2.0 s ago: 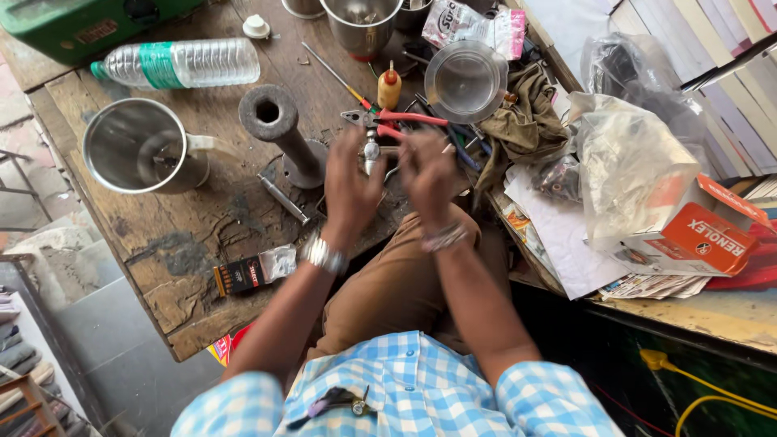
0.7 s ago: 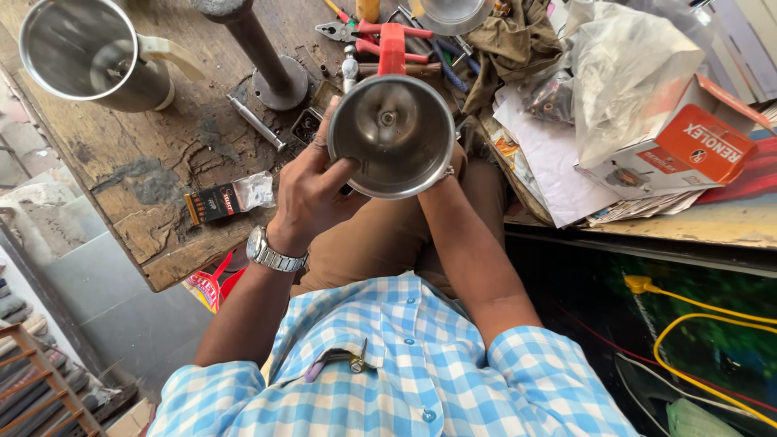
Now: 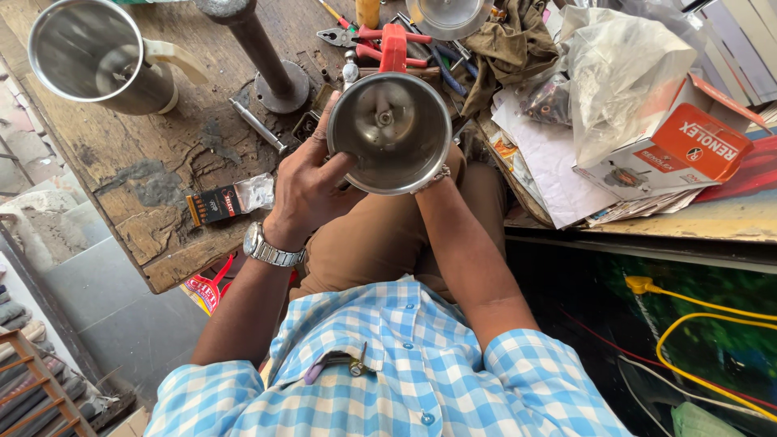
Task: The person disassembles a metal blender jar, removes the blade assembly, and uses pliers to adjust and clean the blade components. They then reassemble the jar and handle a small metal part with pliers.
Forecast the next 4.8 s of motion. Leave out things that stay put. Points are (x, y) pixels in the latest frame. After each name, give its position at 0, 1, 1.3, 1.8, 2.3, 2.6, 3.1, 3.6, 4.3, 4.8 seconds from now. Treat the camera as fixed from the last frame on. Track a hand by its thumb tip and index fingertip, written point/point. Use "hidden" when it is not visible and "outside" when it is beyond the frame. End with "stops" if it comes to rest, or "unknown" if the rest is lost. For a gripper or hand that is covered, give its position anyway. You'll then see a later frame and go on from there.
steel blender jar with red handle: (388, 131) (393, 114) (385, 102) (328, 182) (292, 109) (294, 111) (319, 98) (344, 101) (343, 100) (339, 104)
red-handled pliers: (364, 44) (364, 44) (364, 44) (364, 44) (364, 44) (349, 34) (431, 72) (385, 109) (379, 106) (372, 112)
metal blender blade assembly: (385, 118) (390, 106) (386, 99) (332, 166) (295, 109) (291, 109) (308, 114) (330, 104) stops
left hand: (366, 179)/(359, 156) (370, 167)/(360, 142) (373, 159)/(354, 115) (283, 134)/(321, 137) (258, 100)/(283, 87) (256, 87)/(282, 75) (268, 88)/(298, 77) (289, 74)/(318, 72) (280, 67)/(312, 67) (267, 71)/(289, 72)
right hand: (396, 83)/(376, 78) (403, 59)/(377, 59) (399, 59)/(374, 62) (345, 104)/(340, 111) (375, 34)/(382, 35) (359, 48)/(364, 22) (462, 103)/(445, 75) (414, 126)/(407, 86) (415, 124)/(409, 89) (409, 133)/(416, 119)

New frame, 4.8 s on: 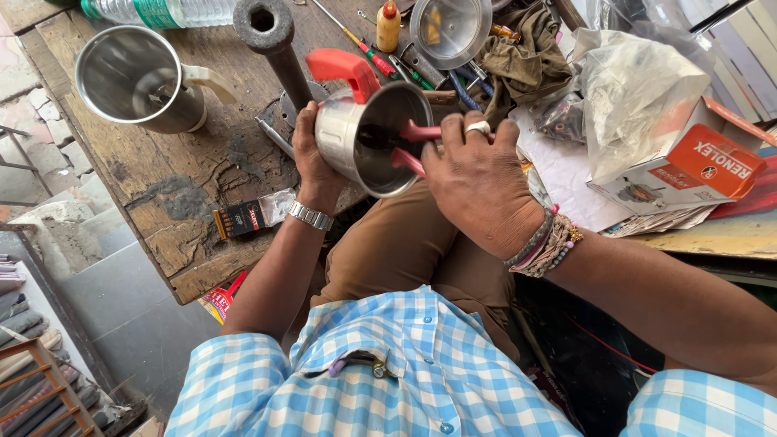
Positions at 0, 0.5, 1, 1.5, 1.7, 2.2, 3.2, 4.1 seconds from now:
steel blender jar with red handle: (374, 137) (375, 139) (309, 143) (331, 143) (328, 146) (334, 143) (359, 132) (379, 134)
red-handled pliers: (407, 146) (409, 146) (478, 136) (443, 110) stops
blue-handled long-nose pliers: (469, 89) (469, 89) (469, 89) (469, 89) (471, 71) (490, 76) (509, 109) (418, 129)
metal blender blade assembly: (367, 137) (334, 146) (303, 155) (324, 154) (322, 155) (325, 152) (343, 138) (361, 129)
left hand: (307, 106)/(326, 106) (309, 113)/(324, 111) (268, 138)/(288, 122) (286, 135)/(311, 122) (285, 137)/(310, 123) (289, 134)/(312, 122) (307, 118)/(325, 113) (318, 93)/(347, 92)
right hand: (445, 169)/(451, 156) (446, 163)/(444, 149) (505, 152)/(481, 137) (475, 94)/(483, 88) (469, 96)/(482, 83) (525, 72)/(514, 84) (511, 161)/(503, 141) (457, 154)/(457, 146)

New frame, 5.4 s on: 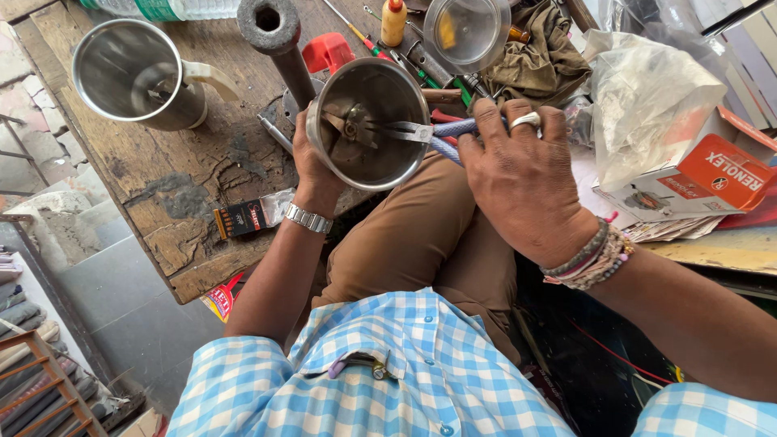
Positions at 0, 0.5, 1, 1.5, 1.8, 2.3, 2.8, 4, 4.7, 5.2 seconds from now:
steel blender jar with red handle: (368, 124) (377, 130) (377, 130) (377, 136) (371, 146) (363, 153) (293, 161) (404, 151) (329, 148) (329, 144)
blue-handled long-nose pliers: (431, 135) (425, 141) (425, 142) (424, 149) (427, 162) (424, 173) (513, 116) (488, 85) stops
olive-brown cloth rag: (540, 61) (540, 61) (540, 61) (540, 61) (540, 61) (540, 61) (540, 61) (540, 61) (547, 42) (598, 25)
metal blender blade assembly: (351, 127) (354, 130) (353, 130) (354, 132) (339, 140) (316, 154) (294, 166) (408, 141) (348, 156) (345, 152)
left hand: (306, 103)/(331, 103) (308, 102)/(334, 96) (309, 103)/(335, 99) (309, 104)/(331, 100) (305, 106)/(316, 113) (298, 115)/(319, 115) (269, 152)/(289, 144) (399, 200)/(370, 143) (345, 202)/(325, 182) (342, 197)/(322, 179)
right hand: (479, 152)/(483, 143) (473, 161)/(474, 150) (467, 165)/(474, 155) (456, 164)/(468, 160) (453, 184)/(465, 178) (439, 202)/(439, 179) (496, 143)/(508, 141) (448, 122)/(410, 114) (564, 50)/(569, 46) outside

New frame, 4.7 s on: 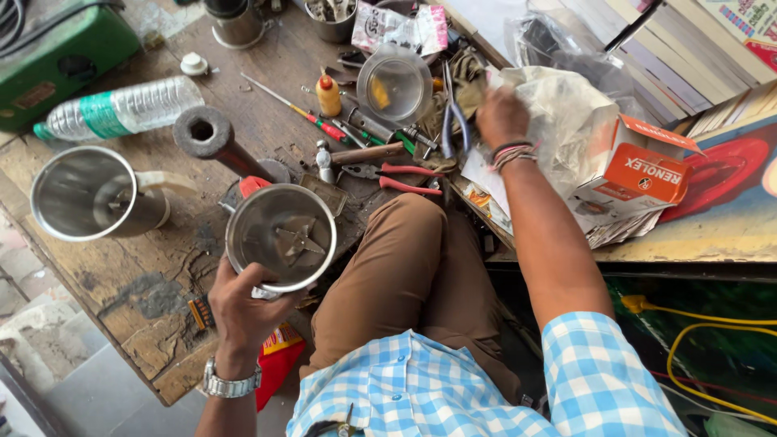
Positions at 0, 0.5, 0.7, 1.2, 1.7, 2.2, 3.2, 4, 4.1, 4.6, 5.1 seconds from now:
steel blender jar with red handle: (280, 237) (280, 233) (279, 233) (271, 211) (301, 221) (323, 250) (277, 266) (271, 269) (285, 260) (296, 250) (282, 268)
blue-handled long-nose pliers: (453, 114) (453, 114) (453, 114) (453, 114) (453, 114) (453, 114) (453, 114) (422, 139) (388, 163) stops
olive-brown cloth rag: (466, 95) (503, 77) (518, 40) (332, 185) (309, 226) hidden hidden hidden hidden hidden hidden
small round drive coupler: hidden hidden hidden hidden hidden hidden (311, 226) (308, 232) (328, 221) (322, 224) (315, 228)
left hand: (305, 283)/(282, 269) (302, 278)/(279, 267) (301, 277)/(278, 266) (327, 258)/(303, 236) (322, 272)/(290, 255) (318, 293)/(321, 245) (251, 247)/(289, 223) (250, 245)/(283, 222) (261, 240)/(292, 218) (278, 267)/(292, 228) (267, 253)/(292, 222)
right hand: (483, 98)/(487, 94) (556, 32)/(569, 23) (595, 4)/outside (402, 171)/(380, 153) (379, 206)/(379, 168) (366, 202)/(344, 190) (330, 228)/(330, 178) (401, 173)/(408, 135) (350, 228)/(352, 171) (339, 245)/(339, 181) (364, 198)/(360, 170)

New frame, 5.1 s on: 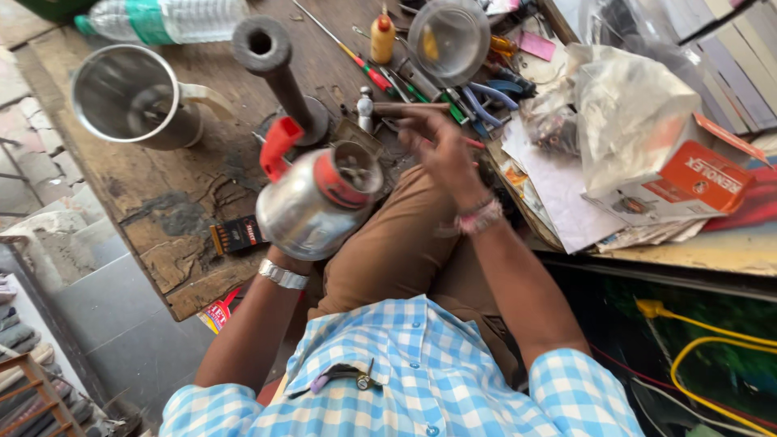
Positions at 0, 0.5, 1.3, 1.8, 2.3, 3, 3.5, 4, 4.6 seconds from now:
steel blender jar with red handle: (316, 203) (297, 205) (310, 185) (295, 177) (295, 182) (286, 205) (304, 202) (300, 201) (301, 187)
red-handled pliers: (467, 141) (429, 133) (425, 143) (382, 131) (411, 151) (450, 138) (434, 124) stops
small round drive coupler: (354, 170) (324, 172) (356, 158) (343, 152) (368, 166) (332, 177) (351, 173) (346, 178) (371, 171)
left hand: (305, 185)/(332, 160) (280, 178)/(311, 160) (298, 146)/(338, 138) (281, 141)/(326, 129) (282, 172)/(308, 148) (266, 187)/(296, 167) (294, 180)/(317, 166) (293, 169)/(321, 160) (306, 198)/(320, 195)
right hand: (407, 149)/(406, 121) (429, 148)/(440, 120) (444, 162)/(445, 127) (431, 139)/(419, 110) (442, 164)/(423, 136) (466, 150)/(456, 138) (372, 185)/(354, 162) (365, 174)/(338, 158) (373, 175)/(372, 157)

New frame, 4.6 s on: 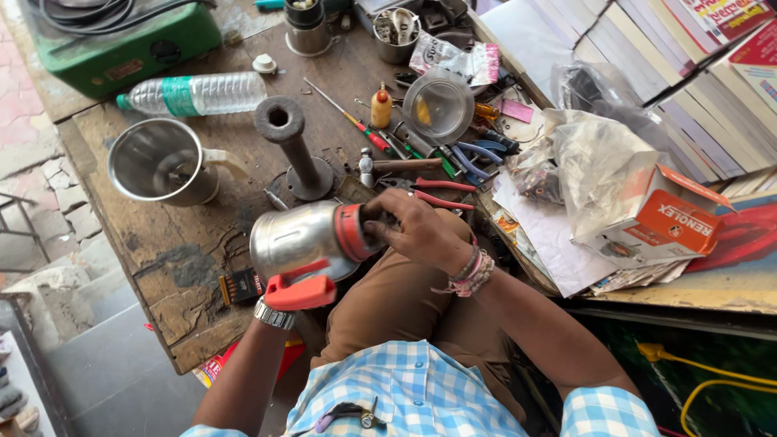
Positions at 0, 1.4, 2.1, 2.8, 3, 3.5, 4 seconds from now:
small round drive coupler: (374, 227) (332, 228) (333, 228) (346, 227) (355, 226) (405, 180) (395, 181)
left hand: (313, 253)/(325, 250) (287, 252)/(308, 248) (301, 224)/(336, 215) (288, 245)/(318, 238) (284, 247)/(316, 238) (273, 228)/(300, 214) (285, 233)/(306, 222)
right hand: (376, 231)/(375, 216) (339, 270)/(351, 228) (336, 268)/(351, 228) (343, 239)/(358, 213) (354, 230)/(364, 215) (413, 173)/(415, 174) (400, 174)/(401, 168)

